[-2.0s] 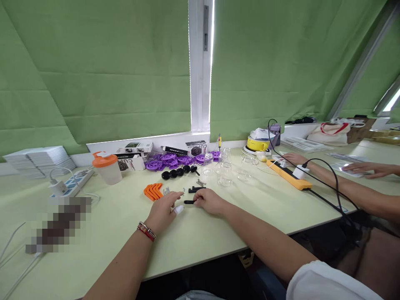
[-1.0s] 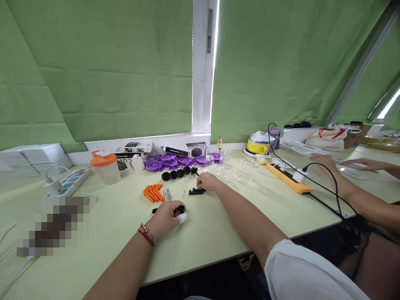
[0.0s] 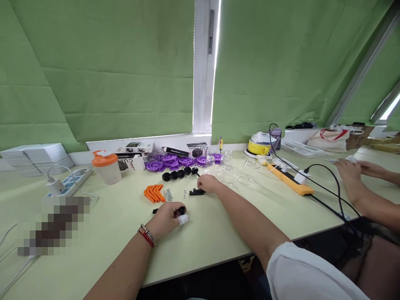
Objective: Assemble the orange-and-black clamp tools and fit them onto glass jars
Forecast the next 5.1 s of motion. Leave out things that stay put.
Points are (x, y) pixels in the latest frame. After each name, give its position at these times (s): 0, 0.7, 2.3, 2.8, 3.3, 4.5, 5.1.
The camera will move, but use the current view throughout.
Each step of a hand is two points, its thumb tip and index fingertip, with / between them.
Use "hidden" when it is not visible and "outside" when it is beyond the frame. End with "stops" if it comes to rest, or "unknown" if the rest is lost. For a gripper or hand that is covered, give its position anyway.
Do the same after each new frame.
black plastic clamp body: (181, 211) (179, 217) (171, 220) stops
right hand: (202, 188)/(199, 190) (186, 207)/(183, 210) (200, 183)/(203, 182) unknown

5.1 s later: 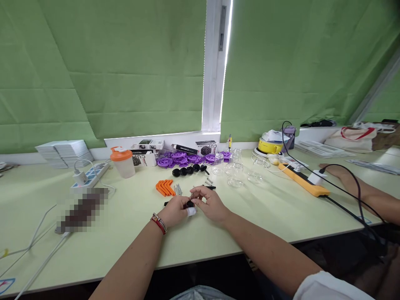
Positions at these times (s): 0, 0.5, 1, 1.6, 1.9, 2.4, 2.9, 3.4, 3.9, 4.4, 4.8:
black plastic clamp body: (189, 204) (188, 204) (190, 208) (175, 212) (170, 211) (166, 202) stops
black plastic clamp body: (206, 188) (206, 188) (206, 188) (206, 188) (206, 188) (204, 190) (203, 191) (192, 199) (191, 204) stops
black plastic clamp body: hidden hidden hidden (171, 212) (166, 211) (161, 206) stops
black plastic clamp body: (166, 204) (166, 204) (166, 204) (166, 204) (162, 214) (158, 207) stops
left hand: (195, 210)/(191, 213) (197, 210)/(193, 212) (191, 209)/(189, 205) (172, 204)/(176, 203) (165, 203)/(172, 202) (165, 200)/(171, 198) (177, 194)/(180, 193) (197, 204)/(198, 200) (197, 208)/(194, 208) stops
right hand: (194, 201)/(190, 193) (193, 205)/(190, 204) (192, 204)/(190, 202) (175, 203)/(177, 201) (171, 203)/(173, 202) (186, 192)/(187, 191) (205, 196)/(204, 192) (197, 205)/(195, 204) (214, 188)/(213, 187) (215, 189)/(214, 188) (209, 186)/(207, 186)

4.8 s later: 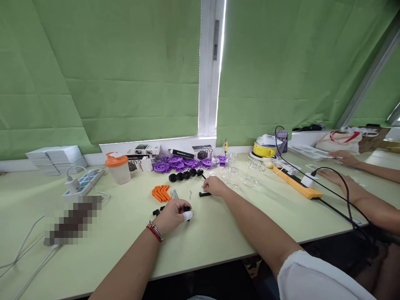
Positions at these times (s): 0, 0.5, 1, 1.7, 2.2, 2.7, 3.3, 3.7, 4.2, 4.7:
right hand: (206, 190)/(204, 190) (205, 192)/(204, 192) (206, 189)/(205, 189) (208, 192)/(208, 188) (209, 193)/(208, 189) (208, 191)/(208, 190) (190, 202)/(189, 203) (196, 193)/(194, 194) (193, 195)/(190, 194) (193, 196)/(192, 196)

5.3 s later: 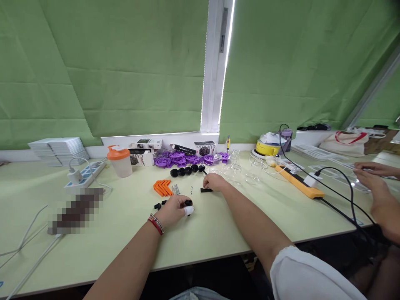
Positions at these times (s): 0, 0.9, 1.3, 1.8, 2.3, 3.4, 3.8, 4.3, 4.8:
black plastic clamp body: (188, 203) (188, 203) (188, 202) (187, 202) (187, 202) (187, 207) (176, 213) (173, 211) (173, 211)
left hand: (195, 209)/(191, 212) (195, 209)/(191, 210) (193, 209)/(190, 210) (192, 209)/(188, 210) (191, 209)/(188, 210) (186, 203)/(186, 198) (166, 185)/(166, 183) (169, 188)/(169, 184) (176, 192)/(176, 188)
right hand: (207, 188)/(204, 189) (208, 184)/(205, 183) (201, 178)/(198, 177) (193, 198)/(190, 194) (191, 196)/(186, 190) (186, 201)/(189, 201) (174, 203)/(178, 202) (180, 196)/(183, 196) (210, 196)/(207, 194)

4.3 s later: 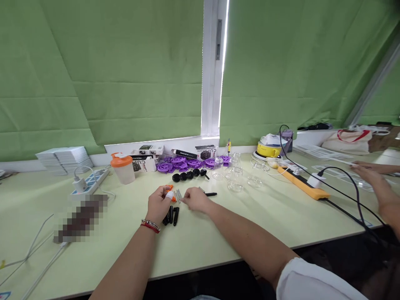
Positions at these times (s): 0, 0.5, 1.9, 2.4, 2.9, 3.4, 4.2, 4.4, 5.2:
black plastic clamp body: (211, 194) (209, 198) (192, 204) stops
left hand: (172, 193)/(172, 190) (179, 196)/(179, 193) (194, 207)/(196, 205) stops
right hand: (183, 201)/(186, 201) (212, 201)/(210, 199) (212, 192)/(210, 194) (197, 197)/(193, 199) (196, 200)/(191, 202) (205, 188)/(203, 185) (198, 192)/(193, 186) (194, 197)/(191, 190) (194, 204)/(191, 203)

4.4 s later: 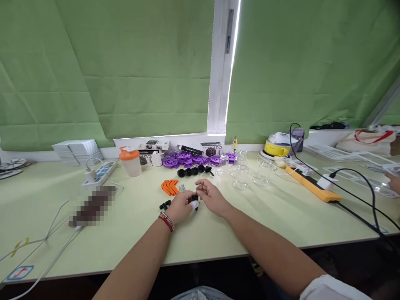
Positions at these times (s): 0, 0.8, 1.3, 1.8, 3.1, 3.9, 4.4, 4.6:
black plastic clamp body: (180, 212) (180, 212) (180, 212) (180, 212) (182, 203) (200, 207) hidden hidden
black plastic clamp body: (195, 199) (195, 201) (195, 205) (187, 209) (188, 202) (207, 206) hidden hidden
black plastic clamp body: (165, 206) (165, 206) hidden hidden (174, 204) (190, 211) hidden hidden
black plastic clamp body: (161, 207) (161, 207) hidden hidden (169, 205) (186, 214) hidden hidden
left hand: (197, 202)/(200, 201) (197, 202)/(200, 203) (187, 194)/(188, 186) (183, 221)/(187, 200) (155, 189)/(158, 184) stops
right hand: (198, 192)/(195, 185) (198, 199)/(195, 198) (195, 197)/(196, 198) (187, 199)/(188, 200) (165, 230)/(165, 205) (189, 240)/(184, 212) (208, 199)/(207, 184) unknown

